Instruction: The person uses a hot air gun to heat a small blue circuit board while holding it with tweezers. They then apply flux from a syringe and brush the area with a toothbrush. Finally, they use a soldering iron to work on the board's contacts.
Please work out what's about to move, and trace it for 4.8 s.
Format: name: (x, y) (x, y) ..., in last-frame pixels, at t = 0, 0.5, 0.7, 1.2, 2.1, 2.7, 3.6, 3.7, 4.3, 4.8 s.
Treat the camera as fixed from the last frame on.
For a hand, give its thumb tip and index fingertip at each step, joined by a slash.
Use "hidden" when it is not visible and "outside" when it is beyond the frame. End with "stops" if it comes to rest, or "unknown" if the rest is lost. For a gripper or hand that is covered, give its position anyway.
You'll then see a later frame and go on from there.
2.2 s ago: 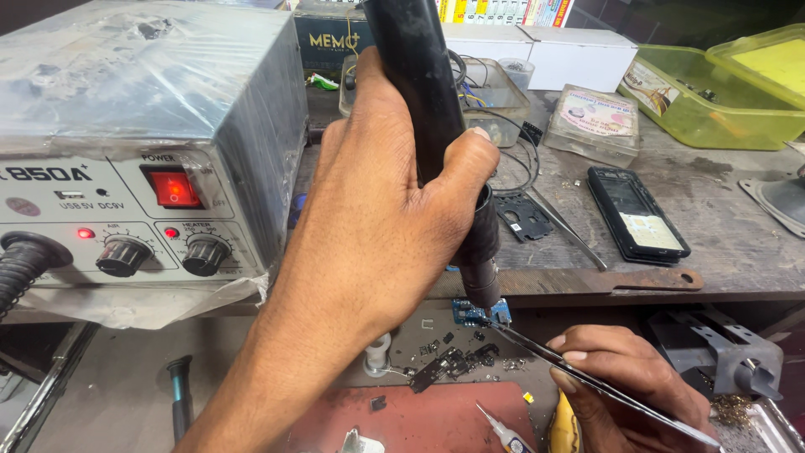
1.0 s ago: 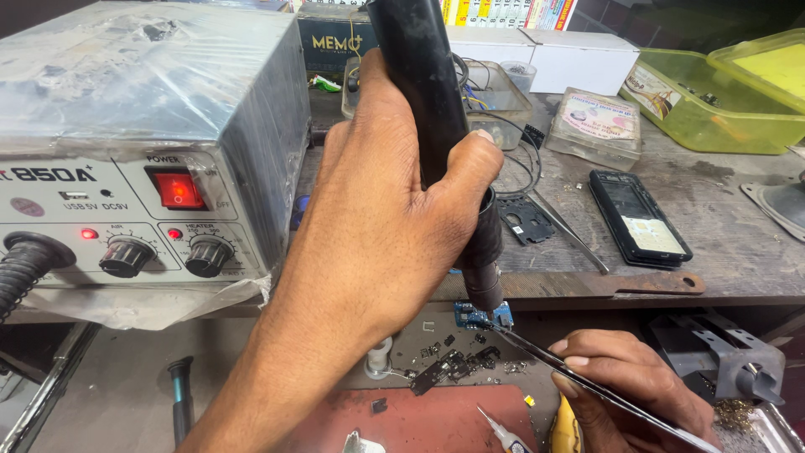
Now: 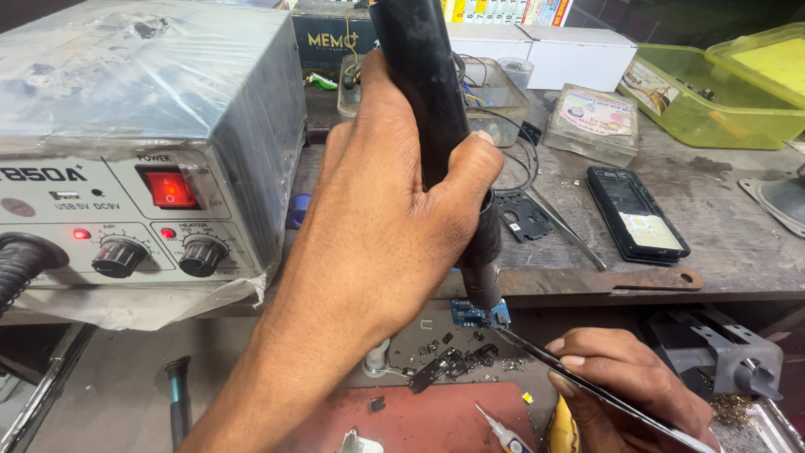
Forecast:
metal tweezers: (599, 390) (596, 394) (593, 397) (576, 405) (532, 392) (605, 396) (595, 347) (595, 347) (594, 347) (603, 347)
left hand: (482, 138)/(438, 90) (482, 133)/(432, 90) (479, 136)/(429, 92) (480, 132)/(434, 84) (480, 133)/(433, 91) (472, 135)/(425, 82) (469, 130)/(418, 92) (467, 130)/(420, 92) (472, 135)/(428, 87) (471, 131)/(425, 87)
right hand: (554, 364)/(579, 357) (550, 367)/(578, 357) (546, 371)/(576, 360) (544, 395)/(564, 371) (533, 407)/(538, 395) (556, 373)/(595, 355) (569, 350)/(583, 332) (567, 350)/(582, 331) (567, 348)/(581, 330) (573, 346)/(590, 330)

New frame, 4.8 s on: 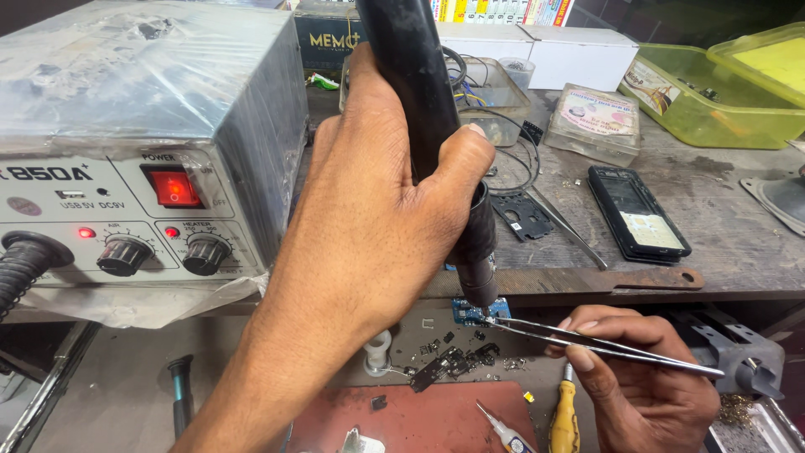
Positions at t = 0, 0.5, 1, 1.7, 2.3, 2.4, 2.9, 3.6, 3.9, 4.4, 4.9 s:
black hot air gun: (433, 137) (433, 138) (435, 139) (435, 140) (430, 140) (432, 139) (429, 135) (420, 130) (422, 131) (414, 127) (403, 123)
metal tweezers: (604, 346) (622, 336) (625, 324) (619, 318) (615, 318) (617, 318) (665, 335) (664, 339) (663, 367) (534, 430) outside
left hand: (472, 130)/(426, 87) (474, 131)/(428, 92) (472, 135)/(428, 93) (472, 136)/(428, 92) (473, 126)/(432, 72) (474, 132)/(430, 77) (478, 127)/(430, 75) (469, 123)/(423, 58) (468, 121)/(419, 66) (467, 115)/(416, 68) (449, 111)/(405, 75)
right hand: (574, 345)/(591, 329) (598, 340)/(607, 328) (624, 328)/(621, 316) (634, 318)/(621, 312) (628, 318)/(620, 313) (629, 318)/(621, 313) (624, 313)/(646, 316) (623, 319)/(659, 310) (614, 333)/(646, 324) outside/(544, 446) outside

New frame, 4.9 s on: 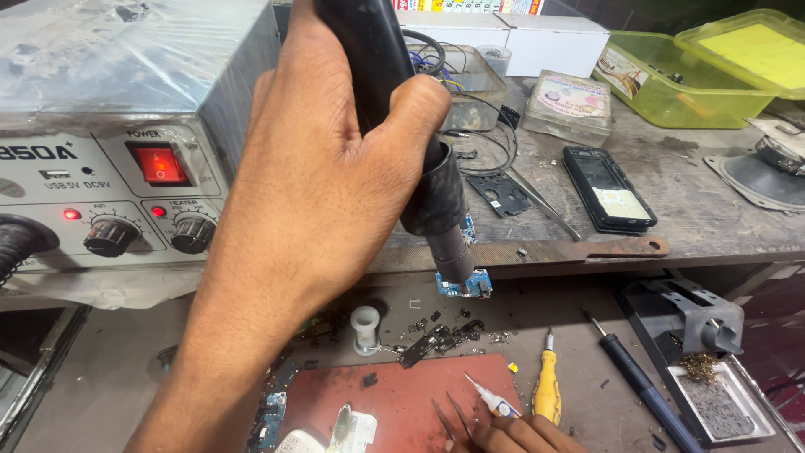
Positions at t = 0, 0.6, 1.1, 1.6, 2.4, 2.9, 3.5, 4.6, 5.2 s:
black hot air gun: (381, 98) (367, 91) (368, 92) (368, 94) (351, 87) (343, 85) (340, 83) stops
flux syringe: (504, 409) (504, 409) (524, 429) (540, 442) (655, 393) (678, 377) (707, 348) (631, 280) (629, 280)
left hand: (424, 84)/(382, 53) (412, 71)/(370, 46) (417, 71)/(369, 46) (410, 79)/(365, 68) (398, 70)/(357, 37) (388, 66)/(353, 15) (384, 69)/(353, 20) (380, 62)/(346, 7) (378, 67)/(345, 19)
right hand: (467, 438)/(475, 439) (542, 430)/(548, 411) (515, 441)/(530, 410) (515, 439)/(517, 414) (693, 390)/(618, 361) (745, 385)/(660, 358) (726, 334)/(682, 328) (725, 241)/(626, 272) (681, 258)/(618, 271)

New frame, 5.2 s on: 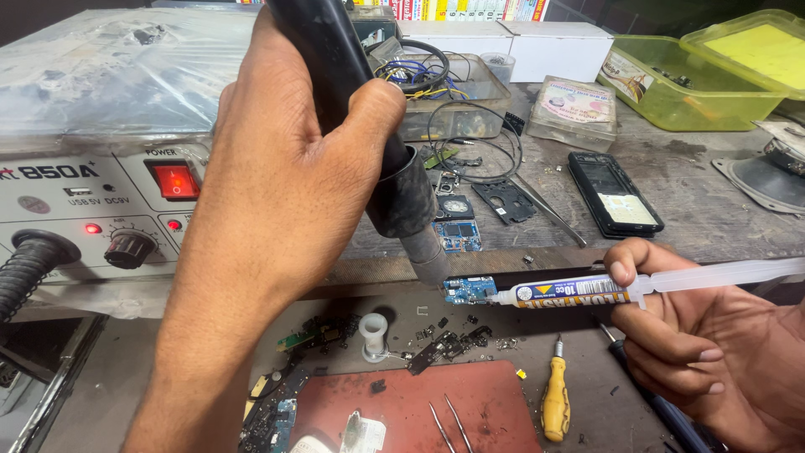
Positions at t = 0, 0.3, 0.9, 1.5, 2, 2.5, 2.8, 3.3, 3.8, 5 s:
right hand: (689, 263)/(625, 276) (699, 255)/(623, 275) (702, 262)/(628, 280) (721, 257)/(630, 283) (724, 251)/(629, 280) (700, 260)/(634, 282) (678, 272)/(636, 283) (681, 272)/(629, 289) (678, 273)/(623, 292) (679, 263)/(625, 292)

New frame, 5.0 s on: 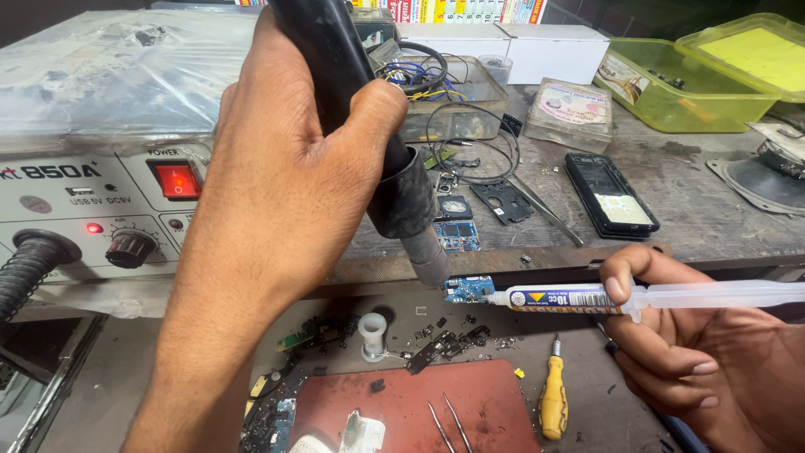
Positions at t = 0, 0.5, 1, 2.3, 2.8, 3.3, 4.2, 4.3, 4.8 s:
metal tweezers: (453, 432) (453, 432) (453, 432) (453, 432) (453, 432) (453, 432) outside (470, 449) (516, 402)
flux syringe: (630, 297) (636, 297) (637, 306) (535, 390) (542, 419) (549, 427) (539, 407) stops
left hand: (388, 86)/(351, 48) (390, 84)/(357, 44) (387, 85)/(354, 52) (389, 90)/(344, 88) (396, 93)/(345, 84) (390, 87)/(346, 79) (386, 88)/(348, 75) (384, 89)/(342, 81) (386, 85)/(338, 92)
right hand: (674, 262)/(621, 291) (669, 274)/(628, 289) (683, 278)/(628, 301) outside/(526, 361) outside/(519, 396) outside/(504, 416) outside outside (500, 418)/(505, 401)

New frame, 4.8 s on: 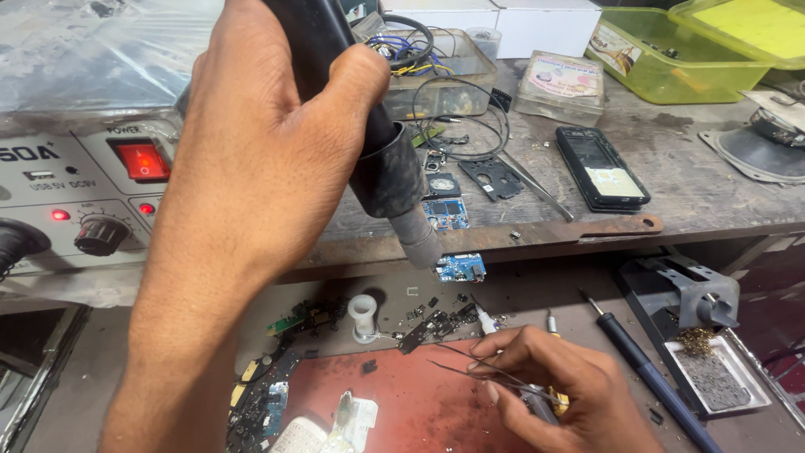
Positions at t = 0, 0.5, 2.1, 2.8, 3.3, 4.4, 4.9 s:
black hot air gun: (327, 67) (328, 63) (324, 65) (320, 66) (321, 67) (365, 80) (400, 96)
metal tweezers: (506, 379) (458, 400) (469, 411) stops
white and green toothbrush: (341, 429) (341, 429) (448, 441) (584, 359) (620, 328) (644, 341) (642, 343)
left hand: (364, 54)/(315, 64) (370, 46)/(321, 49) (361, 47)/(315, 53) (357, 57)/(313, 55) (358, 50)/(313, 55) (407, 66)/(354, 66) (440, 85)/(382, 54)
right hand: (493, 394)/(498, 378) (452, 442)/(458, 416) outside/(443, 446) (626, 332)/(544, 352) (637, 303)/(610, 321) (598, 306)/(605, 298) (590, 305)/(603, 297)

